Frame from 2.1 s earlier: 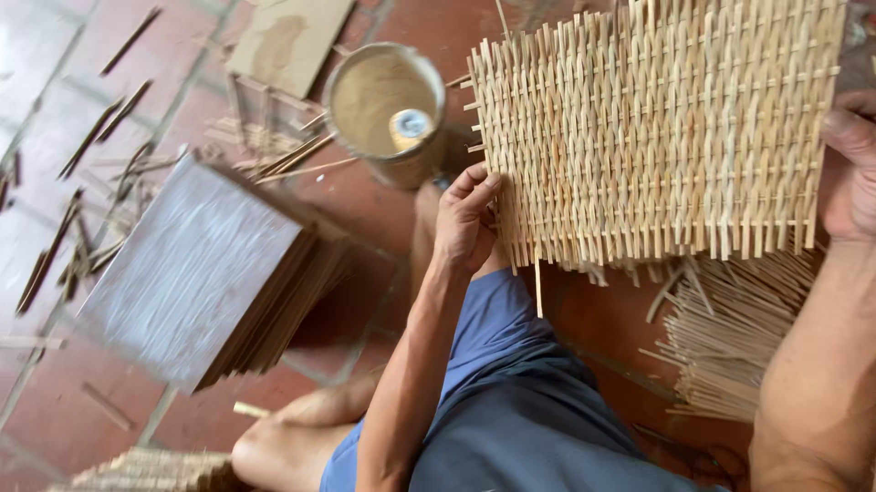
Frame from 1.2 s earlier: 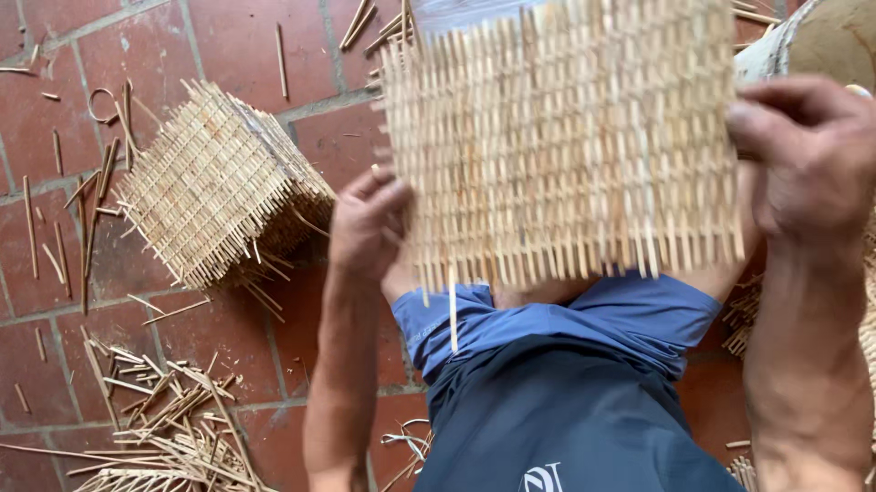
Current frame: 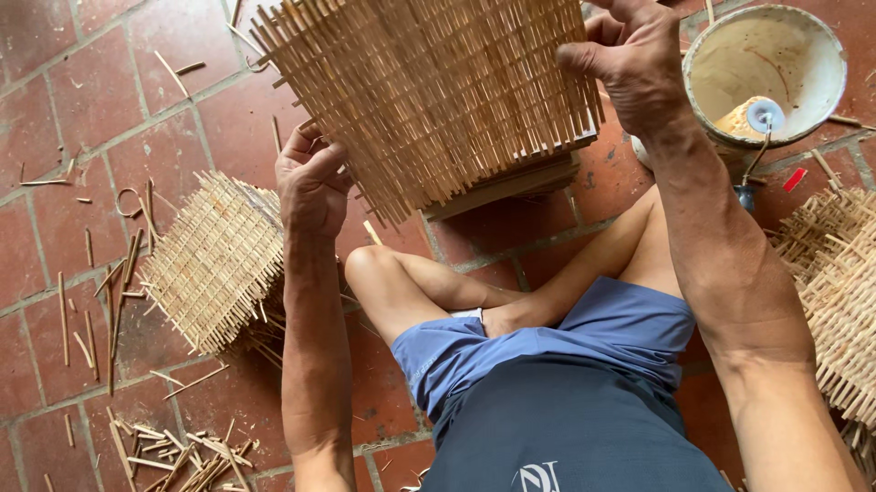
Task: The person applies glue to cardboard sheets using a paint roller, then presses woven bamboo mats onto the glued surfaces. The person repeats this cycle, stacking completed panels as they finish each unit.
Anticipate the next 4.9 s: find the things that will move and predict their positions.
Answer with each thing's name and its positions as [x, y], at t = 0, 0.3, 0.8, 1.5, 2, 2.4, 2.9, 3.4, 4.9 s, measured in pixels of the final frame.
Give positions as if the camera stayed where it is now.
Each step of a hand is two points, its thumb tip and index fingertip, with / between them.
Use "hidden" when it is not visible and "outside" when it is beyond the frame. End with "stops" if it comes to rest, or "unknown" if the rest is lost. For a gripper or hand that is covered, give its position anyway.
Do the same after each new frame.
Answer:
woven bamboo mat: [431, 85] [427, 98] [440, 102] [457, 74] [463, 100] [463, 108] [469, 100] [454, 111] [520, 167]
left hand: [340, 142]/[331, 125] [340, 141]/[339, 122] [349, 142]/[348, 125] [356, 121]/[349, 112] [378, 145]/[371, 138] [376, 149]/[371, 142] [382, 145]/[378, 141] [374, 160]/[368, 154] [415, 235]/[416, 226]
right hand: [566, 45]/[574, 6] [543, 77]/[547, 12] [553, 89]/[553, 34] [555, 58]/[572, 53] [555, 93]/[568, 82] [549, 93]/[563, 75] [557, 85]/[563, 64] [554, 94]/[559, 100] [605, 187]/[618, 163]

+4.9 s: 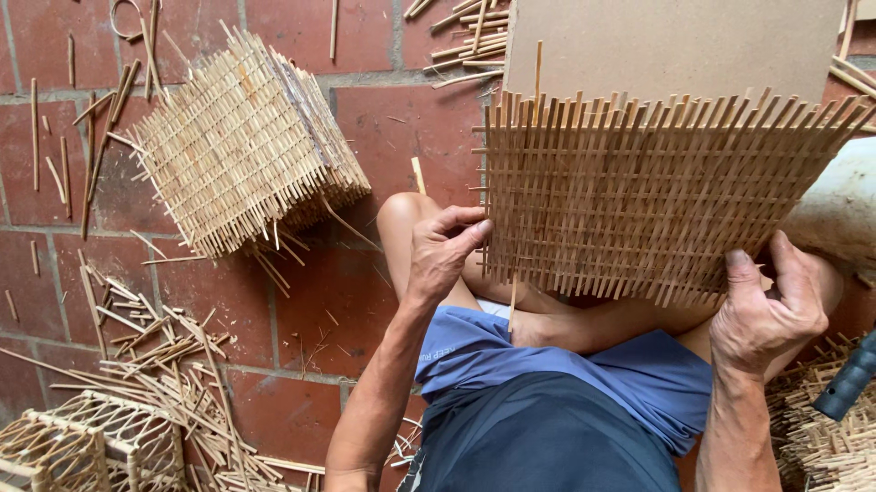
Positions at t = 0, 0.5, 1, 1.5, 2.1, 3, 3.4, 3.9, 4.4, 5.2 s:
woven bamboo mat: [650, 198] [598, 213] [583, 214] [573, 222] [575, 223] [595, 221] [622, 216] [634, 187] [585, 108] [327, 153]
left hand: [485, 225]/[488, 213] [461, 237]/[462, 227] [449, 241]/[450, 231] [441, 245]/[441, 234] [442, 246]/[442, 237] [461, 240]/[463, 230] [463, 233]/[462, 223] [343, 185]/[341, 165] [317, 162]/[325, 144] [252, 239]/[251, 225]
right hand: [737, 262]/[771, 242] [717, 272]/[749, 260] [713, 278]/[733, 266] [709, 279]/[726, 267] [704, 282]/[728, 264] [710, 269]/[719, 257] [782, 262]/[770, 252] outside [801, 44]/[800, 20] [426, 123]/[421, 116]

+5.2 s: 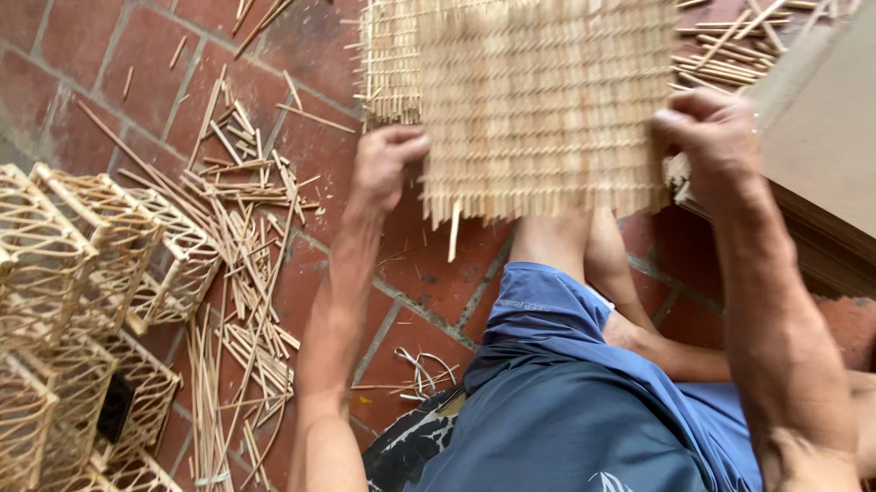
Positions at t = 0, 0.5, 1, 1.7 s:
woven bamboo mat: [545, 102] [441, 69] [452, 23] [454, 30]
left hand: [424, 142]/[425, 131] [352, 103]/[353, 95] [385, 34]/[384, 25] [383, 45]/[384, 33]
right hand: [655, 121]/[651, 114] [526, 72]/[525, 71] [525, 11]/[520, 2] [524, 14]/outside

